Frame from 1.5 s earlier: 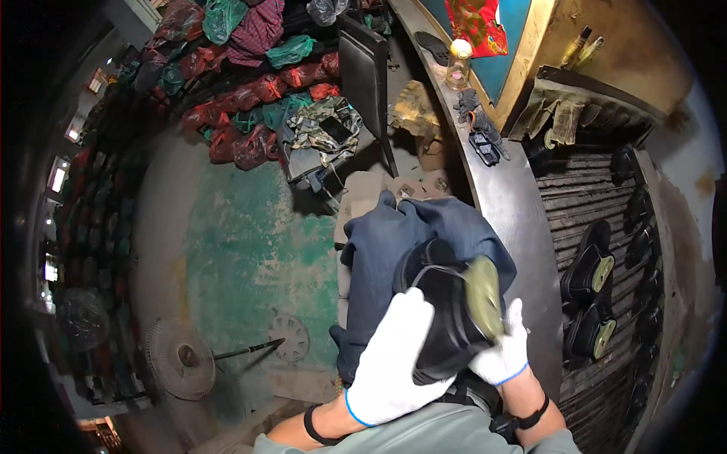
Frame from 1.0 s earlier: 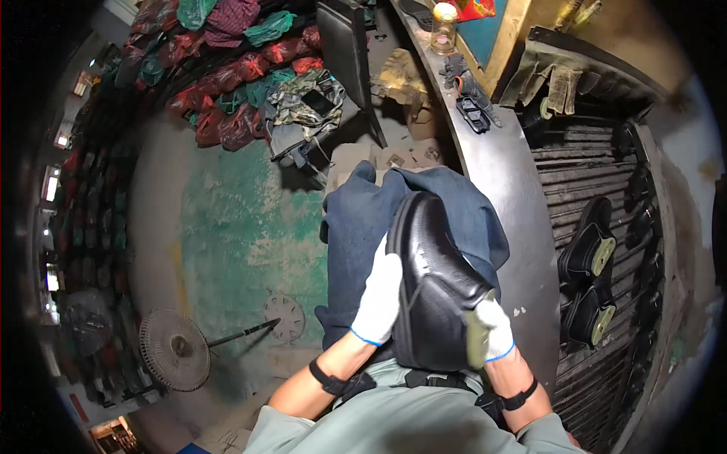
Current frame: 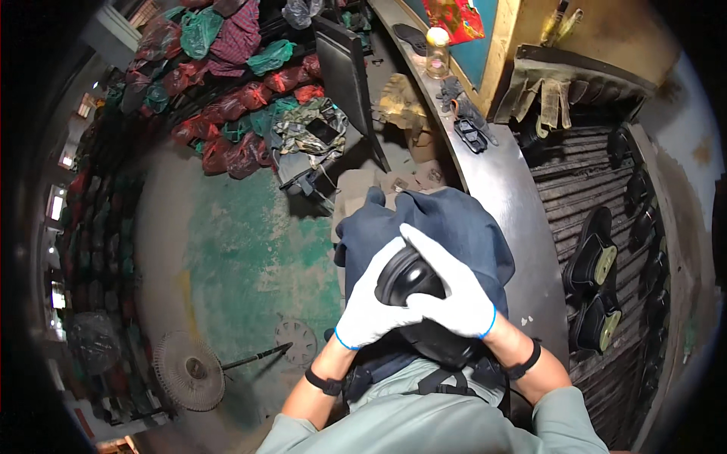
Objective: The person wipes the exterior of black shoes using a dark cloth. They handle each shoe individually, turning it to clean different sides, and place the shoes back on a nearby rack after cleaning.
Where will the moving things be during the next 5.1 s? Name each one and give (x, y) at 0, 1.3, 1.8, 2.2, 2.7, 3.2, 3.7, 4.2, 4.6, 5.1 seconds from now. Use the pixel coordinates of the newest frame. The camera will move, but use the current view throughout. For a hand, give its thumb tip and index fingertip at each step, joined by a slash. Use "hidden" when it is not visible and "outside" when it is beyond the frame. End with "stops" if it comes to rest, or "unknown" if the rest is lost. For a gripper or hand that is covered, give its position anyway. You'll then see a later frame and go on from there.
black leather shoe on a green last: (423, 304) hidden (589, 244) stops
black leather shoe upper on a last: hidden (563, 111) (563, 111) (545, 143) (574, 177) (442, 290) (417, 280) (410, 285) (427, 309) (411, 276)
black rubber sole: hidden hidden (434, 277) (421, 279) (424, 289) (409, 249) (415, 253) (426, 234) (434, 282) (447, 327)
left hand: (420, 318)/(401, 246) (454, 242)/(459, 222) (441, 264)/(441, 243) (429, 238)/(428, 217) (422, 225)/(445, 212) (379, 215)/(432, 182) (384, 235)/(438, 188) (415, 314)/(438, 200) (436, 371)/(454, 356) (429, 373)/(439, 352)
right hand: (411, 312)/(416, 232) (555, 125)/(556, 123) (533, 199)/(552, 183) (542, 149)/(546, 150) (583, 253)/(542, 209) (446, 359)/(489, 288) (434, 357)/(470, 287) (421, 317)/(441, 255) (457, 240)/(444, 212) (453, 368)/(434, 338)

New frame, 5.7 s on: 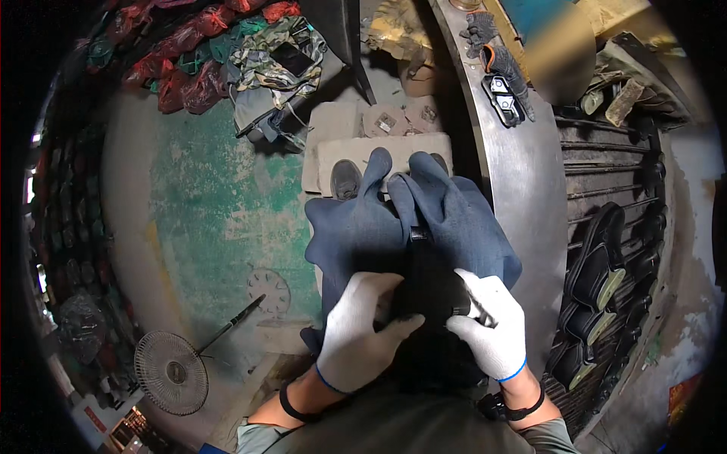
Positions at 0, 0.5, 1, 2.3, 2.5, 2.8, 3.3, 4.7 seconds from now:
black leather shoe upper on a last: (432, 284) (439, 299) (452, 349) (417, 379) (410, 361) (498, 308) (608, 238) (608, 238)
black rubber sole: (432, 323) (425, 323) (398, 297) (382, 301) (397, 295) (437, 265) (586, 233) (586, 233)
black leather shoe upper on a last: hidden (593, 113) (593, 113) (593, 113) (593, 113) (593, 113) (593, 113) (625, 192)
left hand: (421, 323)/(395, 287) (448, 367)/(419, 332) (434, 402)/(427, 376) (411, 345)/(369, 260) (397, 303)/(387, 277) (482, 270)/(484, 219) (435, 287)/(440, 262) (455, 282)/(461, 228)
right hand: (446, 328)/(458, 281) (449, 352)/(479, 316) (516, 344)/(465, 320) (405, 364)/(437, 305) (396, 386)/(411, 331) (481, 379)/(520, 290) (617, 156)/(625, 148) (611, 229)/(593, 183)

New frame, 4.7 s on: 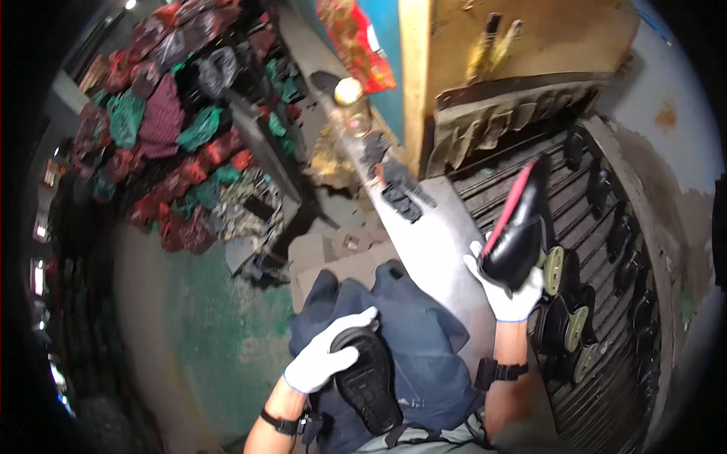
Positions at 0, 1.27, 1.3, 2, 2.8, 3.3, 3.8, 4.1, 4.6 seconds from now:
black leather shoe upper on a last: (518, 227) (374, 399) (373, 399) (366, 373) (458, 382) (450, 365) (411, 373) (391, 381) (375, 392)
black rubber sole: (366, 380) (333, 378) (333, 377) (324, 350) (355, 368) (340, 372) (320, 371) (316, 381) (333, 368)
left hand: (362, 353)/(372, 318) (297, 402)/(350, 325) (297, 403)/(349, 324) (324, 381)/(330, 302) (340, 364)/(325, 342) (329, 347)/(323, 289) (291, 359)/(327, 301) (303, 386)/(345, 311) (303, 391)/(345, 306)
right hand: (535, 260)/(510, 229) (400, 443)/(411, 386) (400, 442)/(410, 384) (390, 433)/(399, 358) (498, 443)/(477, 386) (485, 406)/(461, 361) (418, 452)/(441, 360) (407, 441)/(424, 377) (403, 442)/(416, 378)

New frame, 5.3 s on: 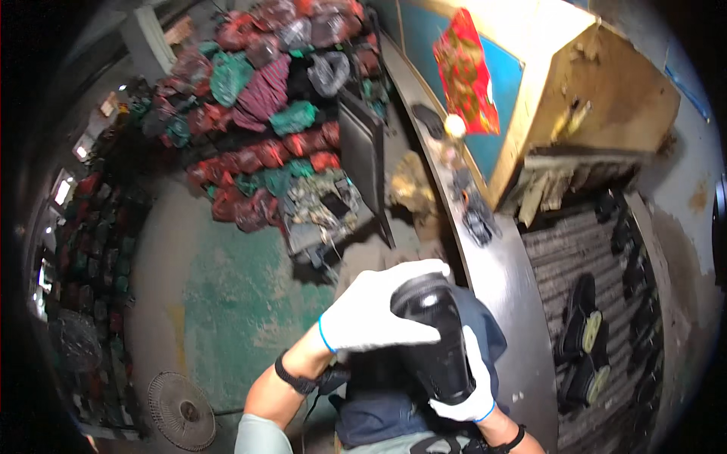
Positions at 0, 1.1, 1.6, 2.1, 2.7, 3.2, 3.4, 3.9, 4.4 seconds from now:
black leather shoe upper on a last: (435, 340) (429, 353) (429, 356) (428, 339) (448, 380) (432, 349) (426, 355) (389, 393) (440, 365)
black rubber sole: (415, 301) (422, 395) (424, 361) (424, 366) (416, 375) (402, 331) (410, 340) (397, 356) (439, 353)
left hand: (436, 343)/(442, 270) (421, 431)/(428, 412) (414, 369)/(401, 338) (435, 390)/(404, 350) (439, 451)/(449, 420) (403, 373)/(427, 360) (373, 354)/(403, 338) (392, 366)/(390, 328) (431, 313)/(432, 296)
right hand: (430, 405)/(465, 336) (444, 422)/(426, 398) (439, 382)/(444, 349) (436, 387)/(452, 347) (488, 383)/(449, 376) (432, 437)/(469, 348) (420, 442)/(466, 358) (393, 436)/(414, 365) (444, 420)/(467, 352)

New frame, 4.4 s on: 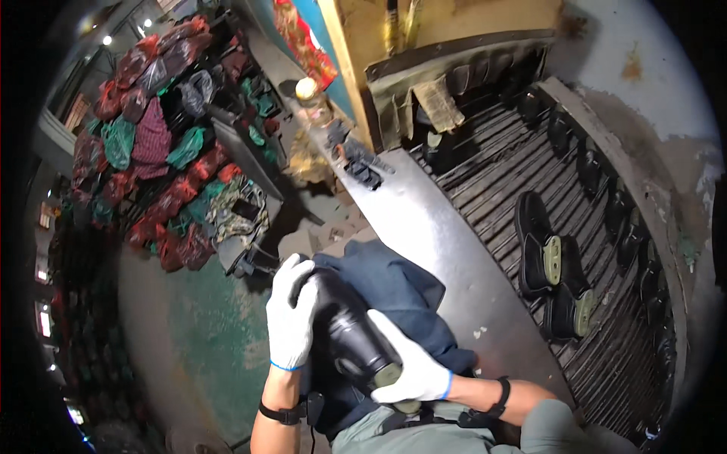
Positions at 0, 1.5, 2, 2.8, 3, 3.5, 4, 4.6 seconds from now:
black leather shoe upper on a last: (352, 335) (523, 226) stops
black rubber sole: (320, 329) hidden (504, 242) stops
black leather shoe upper on a last: (437, 150) (469, 226) (383, 310) (311, 356) (308, 357) (299, 349) (350, 350) (308, 326)
black rubber sole: hidden (349, 332) (328, 359) (297, 322) (297, 323) (292, 297) (358, 340) (355, 377)
left hand: (313, 288)/(309, 270) (345, 309)/(317, 281) (294, 319)/(312, 285) (258, 319)/(296, 259) (251, 327)/(296, 261) (281, 376)/(283, 277) (395, 399)/(411, 384) (358, 394)/(341, 365)
right hand: (377, 392)/(378, 313) (496, 250)/(464, 226) (399, 381)/(433, 298) (376, 411)/(381, 341) (375, 410)/(379, 340) (351, 374)/(353, 314) (331, 311)/(322, 298) (378, 399)/(344, 375)

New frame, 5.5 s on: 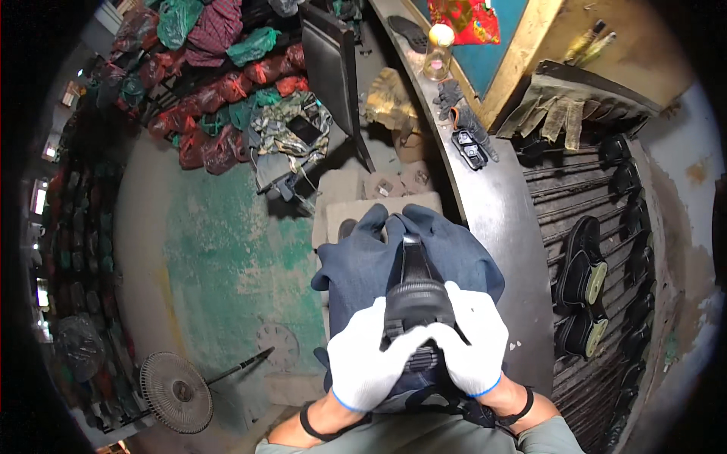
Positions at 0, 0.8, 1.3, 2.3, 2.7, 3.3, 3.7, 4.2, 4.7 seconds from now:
black leather shoe upper on a last: (416, 278) (443, 328) (423, 309) (421, 325) (569, 237) stops
black rubber sole: (417, 323) (404, 318) (385, 270) (387, 313) (551, 240) (555, 245) stops
black leather shoe upper on a last: hidden hidden (541, 152) (541, 152) (541, 152) (538, 145) (536, 140) (578, 209) (490, 331)
black rubber sole: hidden hidden hidden hidden hidden (547, 175) (436, 307) (446, 302) (421, 306)
left hand: (422, 337)/(399, 304) (421, 400)/(403, 349) (382, 316)/(415, 303) (413, 290)/(398, 257) (444, 305)/(445, 276) (470, 233)/(468, 215) (430, 296)/(417, 262) (435, 289)/(434, 234) (397, 277)/(441, 227)
right hand: (432, 331)/(451, 290) (479, 348)/(443, 324) (417, 397)/(463, 328) (438, 393)/(455, 314) (576, 241)/(582, 222) (526, 217)/(531, 199) (530, 155)/(563, 158) (588, 245)/(559, 209) (466, 406)/(519, 323)

